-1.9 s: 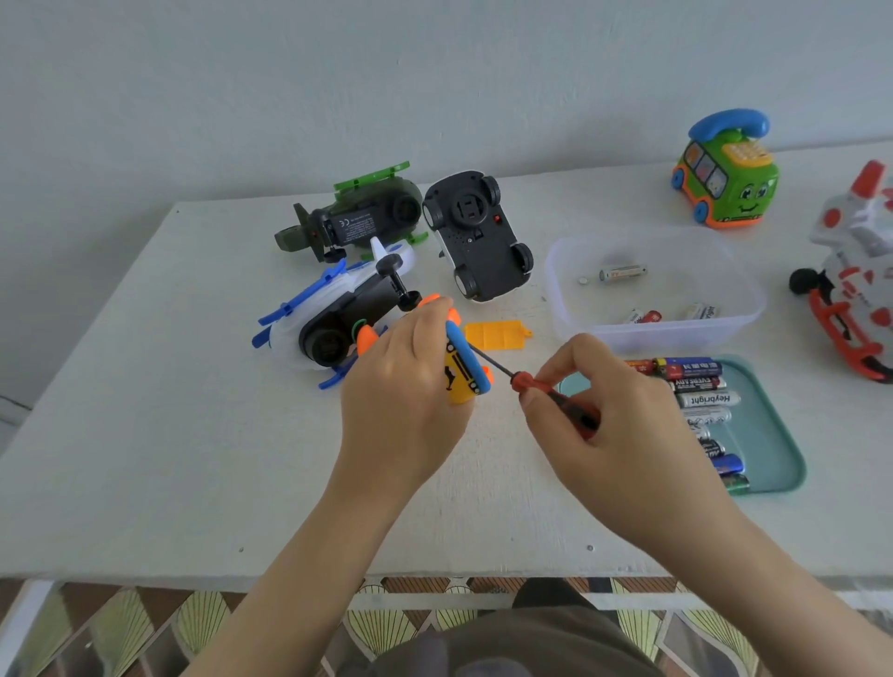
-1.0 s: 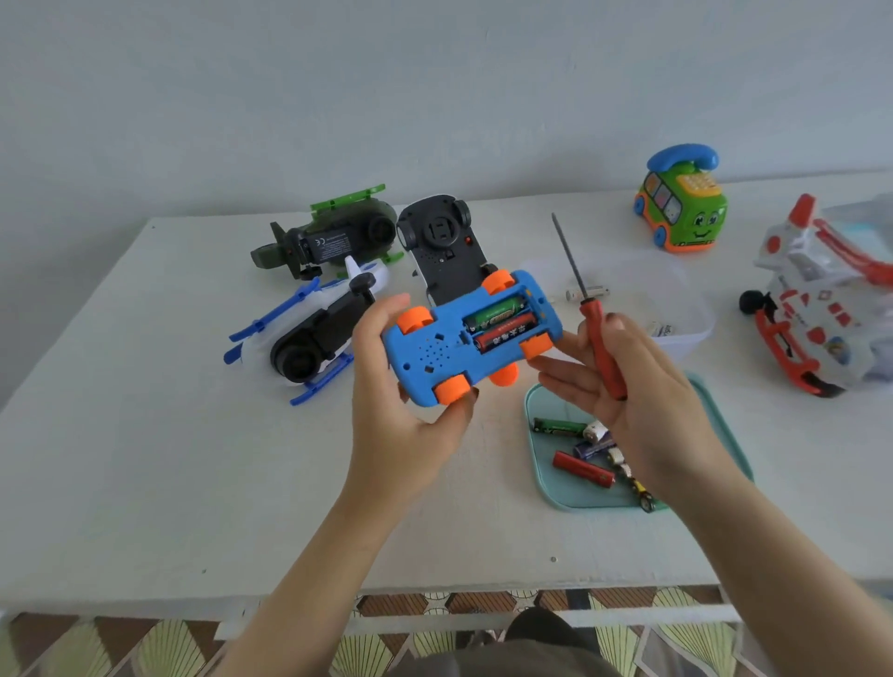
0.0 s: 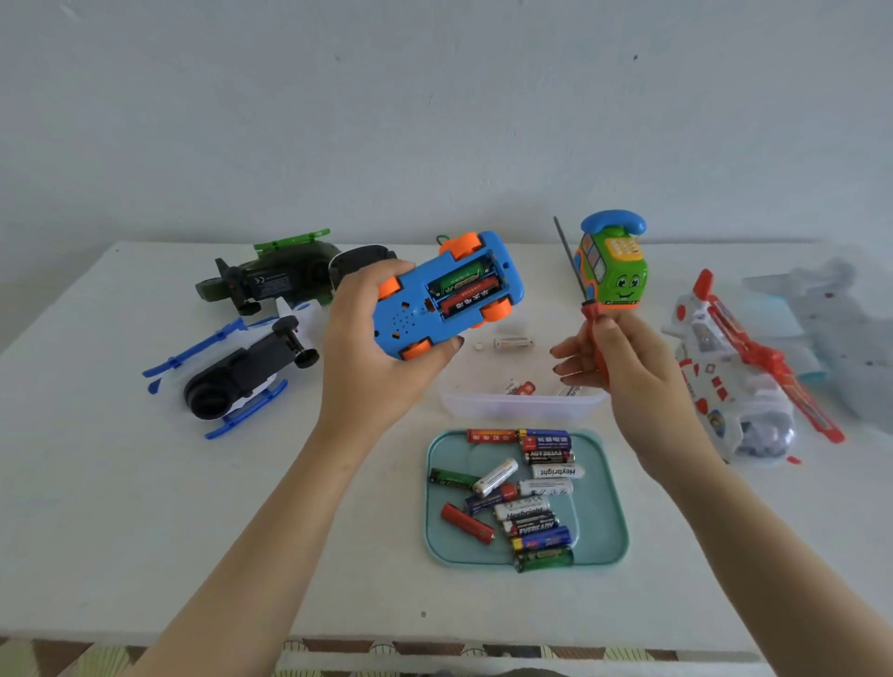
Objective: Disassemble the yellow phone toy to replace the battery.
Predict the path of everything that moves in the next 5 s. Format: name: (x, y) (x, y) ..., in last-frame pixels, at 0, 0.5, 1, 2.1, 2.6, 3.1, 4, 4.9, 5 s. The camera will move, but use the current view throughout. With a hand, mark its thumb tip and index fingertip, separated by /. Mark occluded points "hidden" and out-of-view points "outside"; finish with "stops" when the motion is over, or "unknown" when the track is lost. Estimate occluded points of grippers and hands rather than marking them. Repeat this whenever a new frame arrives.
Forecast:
yellow phone toy car with blue base: (446, 296) (467, 291) (470, 285) (476, 289) (482, 282) (489, 290) (495, 275) (417, 273) (397, 291)
red-handled screwdriver: (592, 311) (605, 329) (589, 325) (604, 348) (588, 310) (573, 347) (533, 348) (536, 379) (510, 395)
red battery with white lettering: (470, 296) (478, 296) (479, 293) (491, 324) (488, 374) stops
green battery: (462, 279) (482, 278) (481, 272) (486, 284) (497, 270) (503, 281) (508, 270) hidden hidden
left hand: (453, 337)/(408, 273) (463, 323)/(439, 268) (462, 316)/(436, 267) (453, 317)/(452, 267) (479, 308)/(459, 256) (475, 320)/(467, 263) (476, 309)/(478, 258) (439, 312)/(376, 286) (426, 328)/(360, 303)
right hand: (601, 319)/(577, 344) (606, 338)/(591, 329) (591, 335)/(575, 326) (607, 355)/(591, 356) (591, 316)/(575, 314) (579, 353)/(562, 351) (526, 353)/(528, 363) (532, 381)/(532, 391) (503, 400)/(509, 417)

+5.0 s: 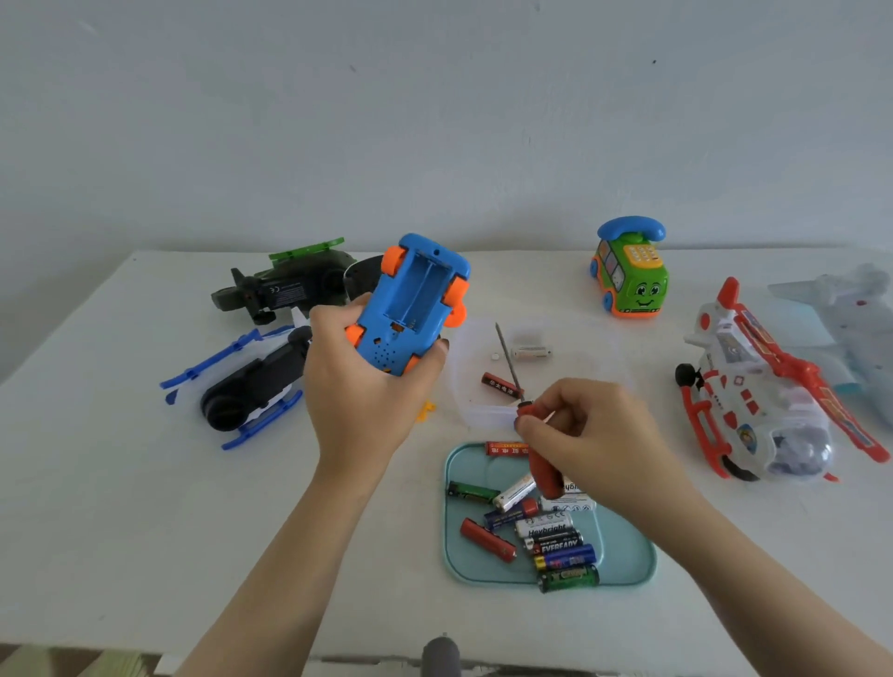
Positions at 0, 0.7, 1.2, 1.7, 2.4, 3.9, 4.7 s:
yellow phone toy car with blue base: (410, 304) (327, 423) (350, 439) (347, 444) (346, 444) (347, 446) (330, 451)
red-handled screwdriver: (527, 412) (396, 507) (370, 519) stops
plain red battery: (488, 540) (488, 540) (488, 540) (459, 523) (372, 399) (359, 417) (347, 403)
left hand: (440, 341)/(373, 316) (367, 447)/(290, 390) (342, 472)/(298, 388) (365, 476)/(313, 389) (358, 480)/(313, 383) (364, 490)/(315, 394) (358, 490)/(310, 408)
right hand: (519, 416)/(526, 434) (402, 482)/(439, 495) (471, 485)/(457, 485) (436, 516)/(447, 512) (360, 403)/(375, 383) (439, 487)/(437, 474) (342, 440)/(351, 445)

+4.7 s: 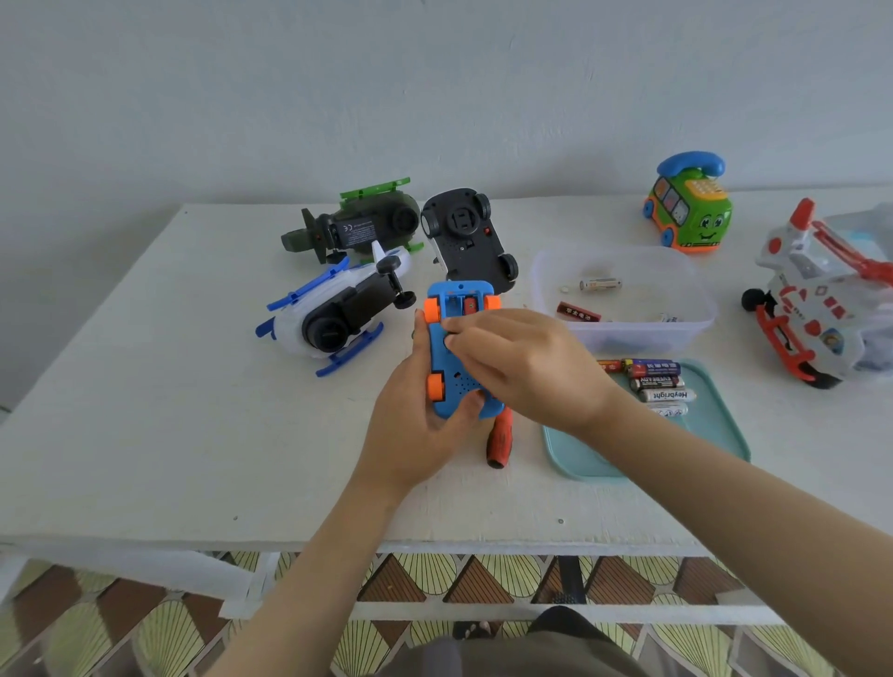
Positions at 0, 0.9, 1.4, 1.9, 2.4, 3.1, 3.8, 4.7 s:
yellow phone toy car with blue base: (458, 349) (460, 346) (443, 345) stops
yellow battery cover: (503, 331) (503, 331) (503, 331) (475, 331) (483, 288) (434, 319) stops
plain red battery: (470, 306) (468, 316) (447, 320) (437, 319) (441, 319) hidden hidden hidden
green battery: hidden (451, 316) (430, 320) (419, 320) (424, 317) hidden hidden hidden
left hand: (482, 387)/(442, 306) (481, 386)/(431, 302) (475, 386)/(410, 303) (465, 379)/(403, 311) (468, 381)/(398, 302) (466, 383)/(397, 302) (469, 384)/(402, 298) (466, 385)/(426, 317)
right hand: (464, 342)/(468, 350) (448, 341)/(469, 280) (457, 310)/(438, 285) (487, 329)/(493, 337) (506, 272)/(514, 291) (445, 318)/(473, 297) (446, 312)/(475, 297) (442, 315)/(470, 317)

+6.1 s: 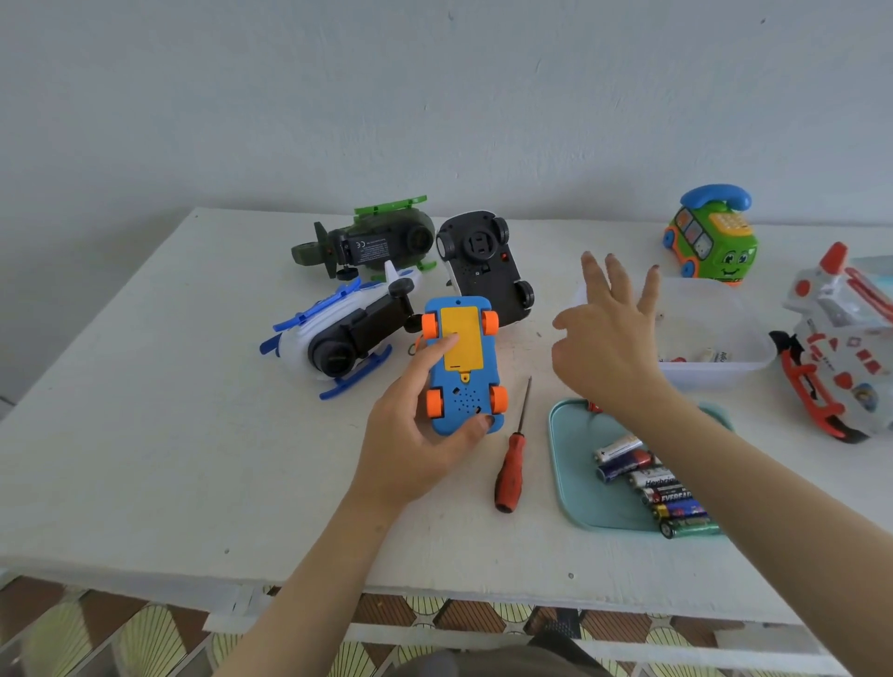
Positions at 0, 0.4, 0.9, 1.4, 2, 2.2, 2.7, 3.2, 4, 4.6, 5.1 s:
red-handled screwdriver: (516, 444) (516, 444) (516, 444) (516, 444) (516, 444) (516, 444) (516, 444) (516, 444) (514, 446) (478, 407) (479, 317)
right hand: (567, 335)/(556, 333) (542, 318)/(553, 325) (550, 320)/(554, 331) (505, 294)/(500, 302) (468, 373)/(462, 377) (468, 369)/(464, 374) (464, 375)/(462, 373) (467, 373)/(462, 362) (541, 478)/(488, 481) (474, 431)/(452, 407) (499, 300)/(463, 262)

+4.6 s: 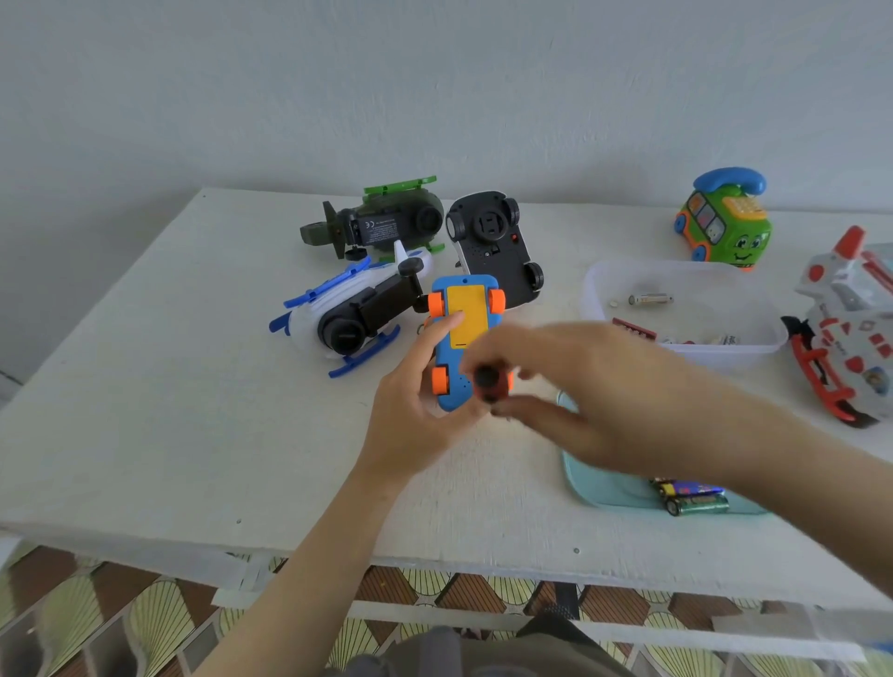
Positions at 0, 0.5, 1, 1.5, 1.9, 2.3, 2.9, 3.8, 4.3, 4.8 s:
red-handled screwdriver: (490, 380) (492, 291) (494, 299) (494, 299) (493, 300) (490, 304) (504, 302) (488, 299) (493, 298) (494, 295)
right hand: (486, 402)/(464, 379) (513, 272)/(479, 232) (509, 279)/(477, 247) (509, 284)/(477, 252) (510, 283)/(477, 250) (505, 288)/(472, 259) (521, 261)/(494, 229) (515, 242)/(469, 230) (516, 253)/(474, 227) (504, 235)/(479, 206)

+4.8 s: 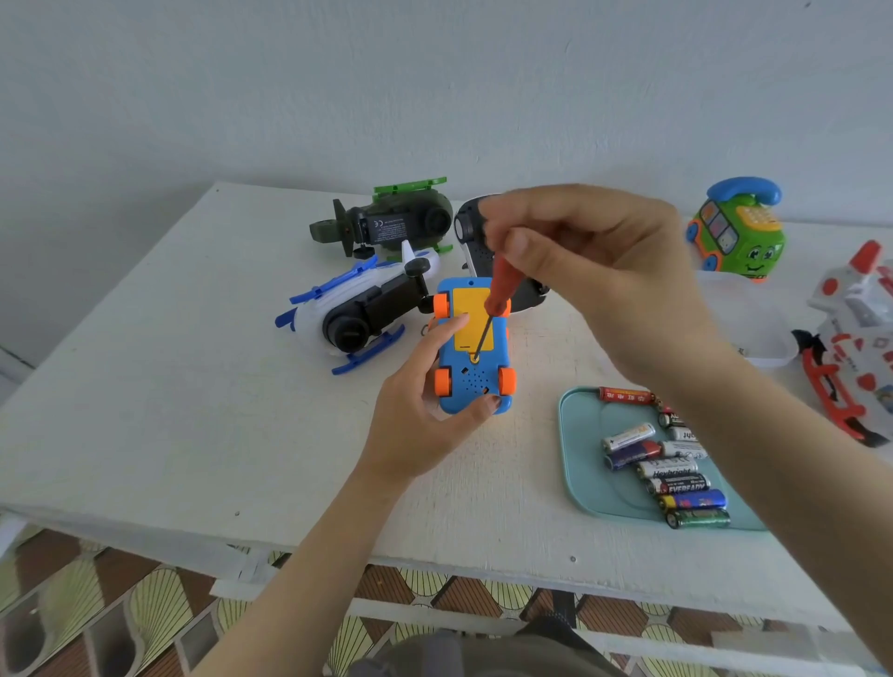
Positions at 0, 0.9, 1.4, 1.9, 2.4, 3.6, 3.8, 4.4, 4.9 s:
right hand: (508, 239)/(484, 209) (500, 252)/(488, 219) (504, 256)/(484, 202) (522, 260)/(489, 216) (528, 258)/(491, 211) (532, 221)/(496, 235) (525, 240)/(484, 204) (525, 246)/(479, 221) (487, 265)/(480, 214)

